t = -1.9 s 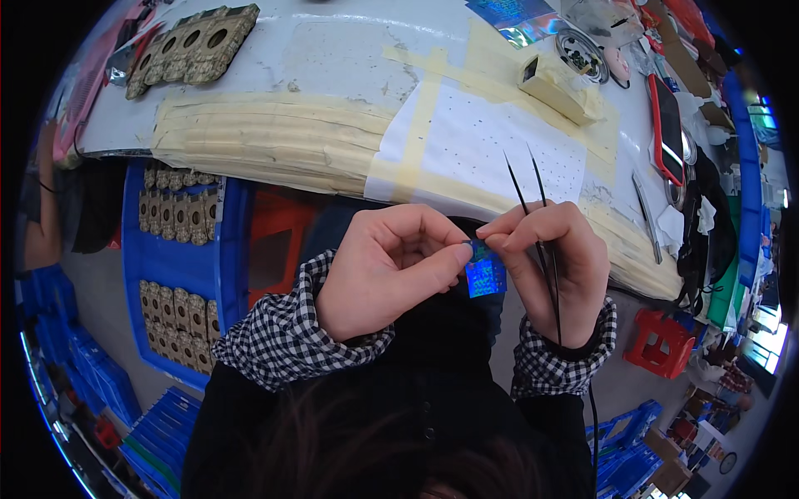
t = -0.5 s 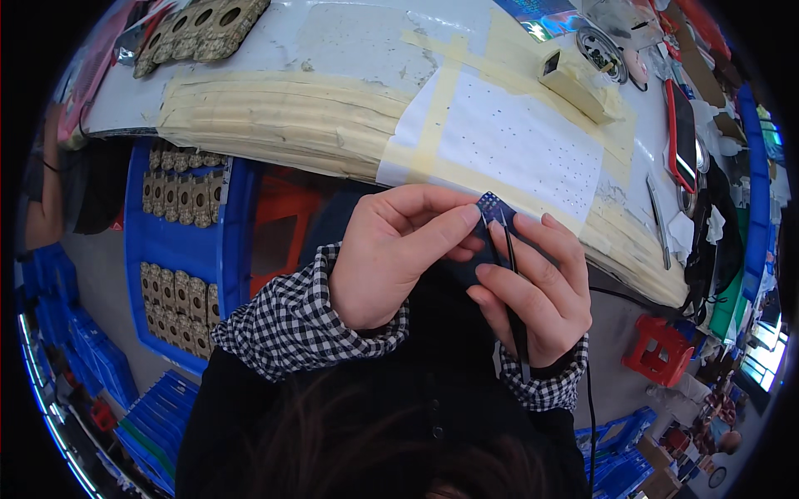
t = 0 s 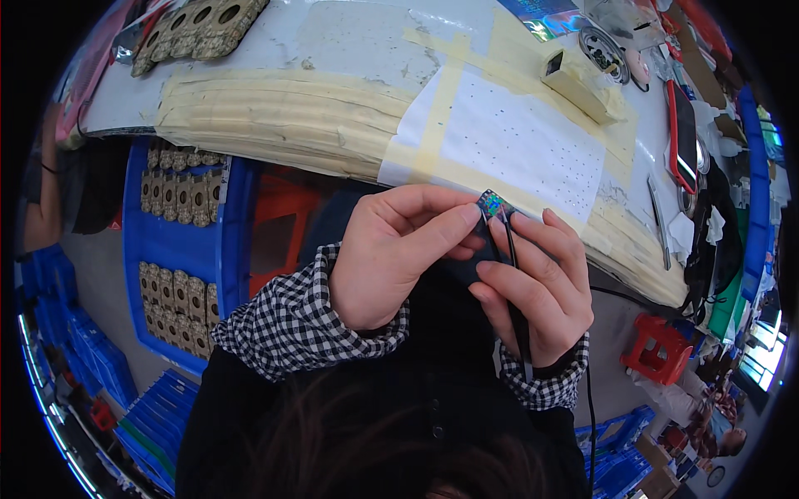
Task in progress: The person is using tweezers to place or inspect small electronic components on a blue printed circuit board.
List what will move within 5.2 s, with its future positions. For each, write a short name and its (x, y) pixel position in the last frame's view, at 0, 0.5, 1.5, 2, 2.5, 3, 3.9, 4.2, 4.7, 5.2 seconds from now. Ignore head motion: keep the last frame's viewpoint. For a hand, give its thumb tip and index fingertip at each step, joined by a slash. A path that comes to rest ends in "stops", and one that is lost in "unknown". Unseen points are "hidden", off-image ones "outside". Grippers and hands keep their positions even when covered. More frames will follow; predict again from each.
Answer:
black tweezers: (514, 293) (516, 294) (516, 304) (517, 303) (547, 303) (582, 262) (545, 311) (542, 297) (534, 302) (526, 302)
right hand: (473, 283)/(488, 265) (472, 283)/(487, 264) (470, 284)/(479, 249) (471, 284)/(478, 249) (499, 286)/(513, 250) (554, 220)/(569, 189) (514, 283)/(509, 275) (502, 274)/(495, 261) (500, 279)/(492, 260) (494, 279)/(488, 256)

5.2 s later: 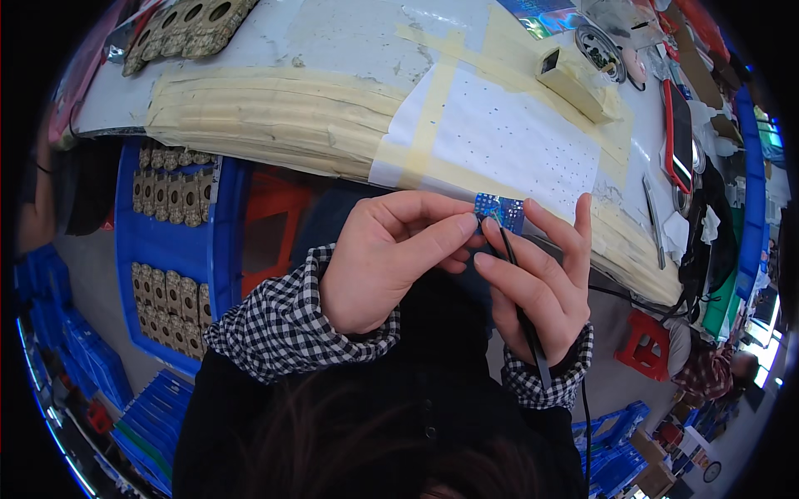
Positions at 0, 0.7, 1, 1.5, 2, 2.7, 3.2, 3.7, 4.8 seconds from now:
black tweezers: (519, 303) (509, 301) (501, 300) (501, 301) (543, 312) (561, 263) (546, 313) (552, 301) (537, 309)
small blue holographic sheet: (499, 213) (504, 214) (505, 213) (503, 214) (511, 218) (489, 215) (508, 224) stops
left hand: (458, 220)/(475, 217) (454, 218)/(475, 215) (454, 217)/(474, 213) (454, 218)/(471, 215) (467, 214)/(480, 214) (447, 210)/(458, 207) (463, 225)/(476, 223) (464, 232)/(476, 230) (462, 228)/(475, 223)
right hand: (487, 279)/(481, 257) (482, 273)/(473, 255) (466, 282)/(480, 242) (464, 288)/(465, 249) (499, 298)/(509, 252) (551, 237)/(549, 217) (523, 295)/(504, 276) (527, 291)/(509, 261) (510, 289)/(495, 262)

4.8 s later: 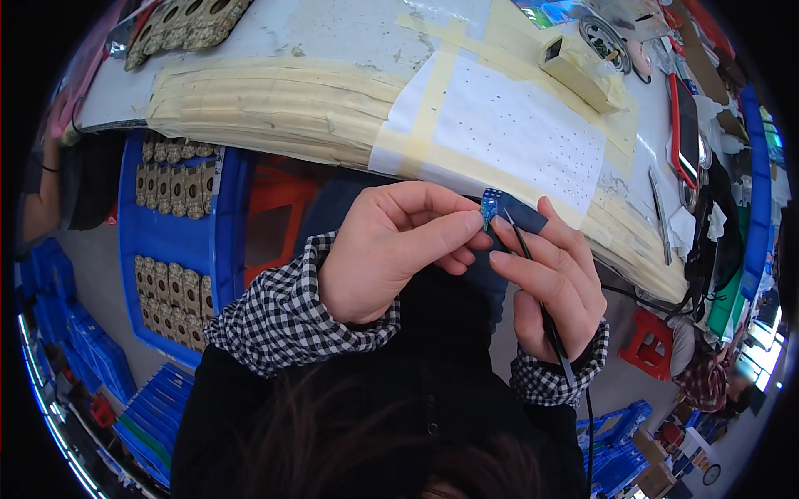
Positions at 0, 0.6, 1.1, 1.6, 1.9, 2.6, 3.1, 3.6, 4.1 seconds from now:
black tweezers: (541, 302) (537, 305) (538, 308) (545, 311) (580, 288) (580, 255) (548, 304) (523, 298) (524, 295)
small blue holographic sheet: (512, 213) (517, 213) (518, 215) (517, 214) (503, 198) stops
left hand: (464, 216)/(478, 213) (465, 215)/(479, 213) (467, 216)/(479, 212) (466, 217)/(478, 213) (451, 199)/(463, 199) unknown
right hand: (514, 281)/(498, 252) (491, 301)/(502, 254) (487, 303)/(500, 254) (491, 303)/(501, 253) (536, 283)/(557, 229) (551, 230)/(560, 216) (498, 316)/(514, 264) (473, 293)/(489, 275) (475, 290)/(491, 272)

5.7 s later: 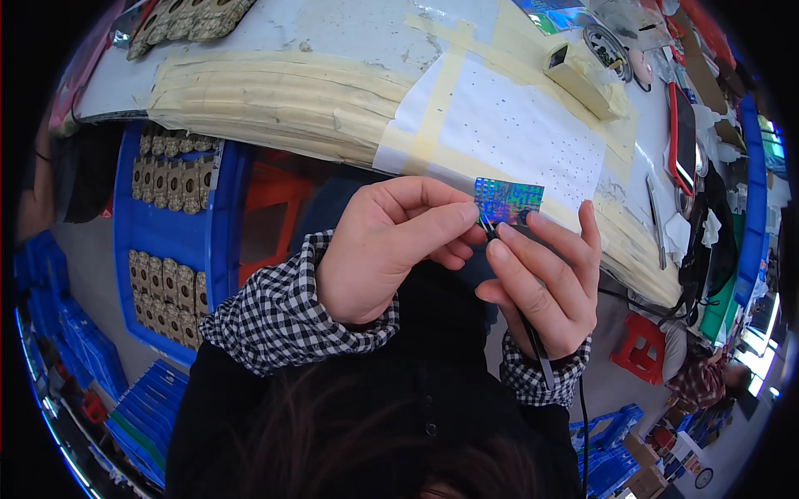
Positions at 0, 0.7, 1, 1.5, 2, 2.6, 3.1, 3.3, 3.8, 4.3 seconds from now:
black tweezers: (519, 304) (544, 305) (572, 266) (563, 268) (581, 283) (564, 278) (562, 283) (559, 281) stops
small blue holographic sheet: (508, 203) (509, 203) (498, 191) (505, 188) (519, 205) (515, 207) (512, 216) stops
right hand: (476, 289)/(488, 248) (497, 285)/(511, 245) (540, 232)/(557, 199) (548, 240)/(552, 230) (546, 278)/(546, 259) (527, 270)/(533, 248) (523, 266)/(529, 244) (521, 266)/(529, 244) (519, 255)/(523, 241) (516, 265)/(525, 246)

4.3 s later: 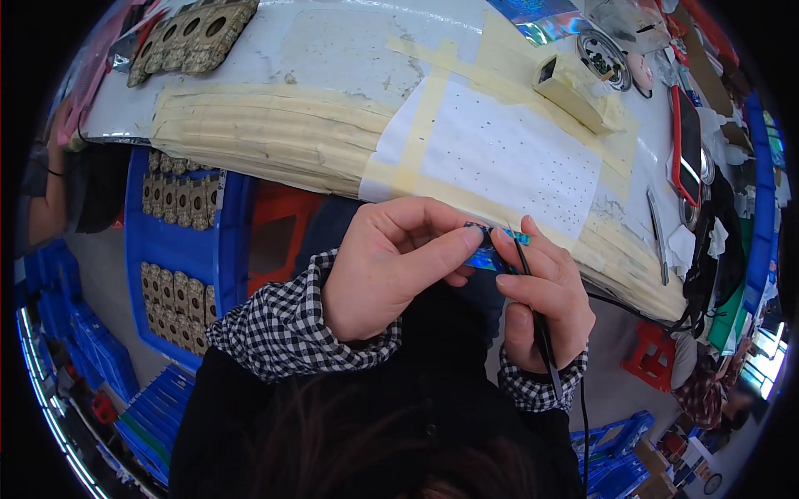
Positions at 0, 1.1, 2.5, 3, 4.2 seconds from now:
black tweezers: (537, 312) (555, 318) (578, 293) (576, 295) (577, 300)
small blue holographic sheet: (494, 248) (494, 254) (492, 269) (490, 270) (499, 260)
right hand: (499, 292)/(506, 275) (519, 307)/(519, 277) (585, 301)/(536, 277) (581, 308)/(531, 278) (576, 317)/(541, 271)

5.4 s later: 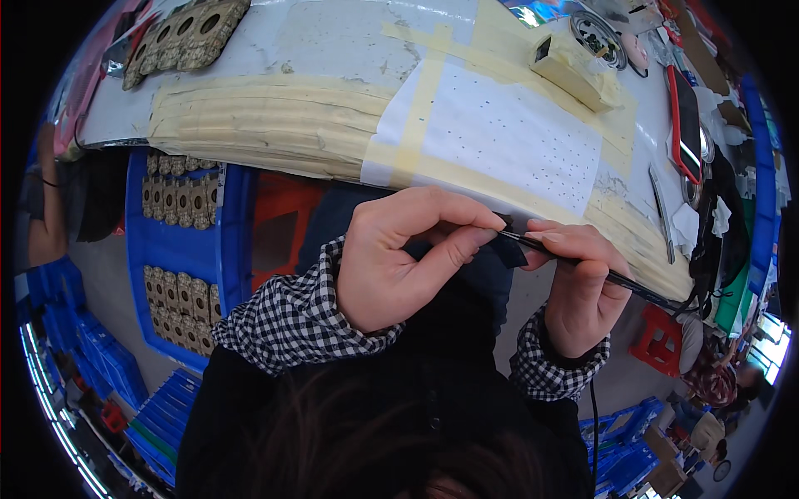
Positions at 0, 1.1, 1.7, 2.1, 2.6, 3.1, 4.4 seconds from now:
small blue holographic sheet: (508, 247) (511, 245) (510, 249) (509, 249) (510, 250) (508, 247) (465, 208)
right hand: (597, 272)/(546, 238) (606, 260)/(551, 234) (600, 257)/(545, 235) (601, 257)/(545, 234) (600, 257)/(544, 234) (602, 255)/(544, 237) (558, 264)/(566, 250)

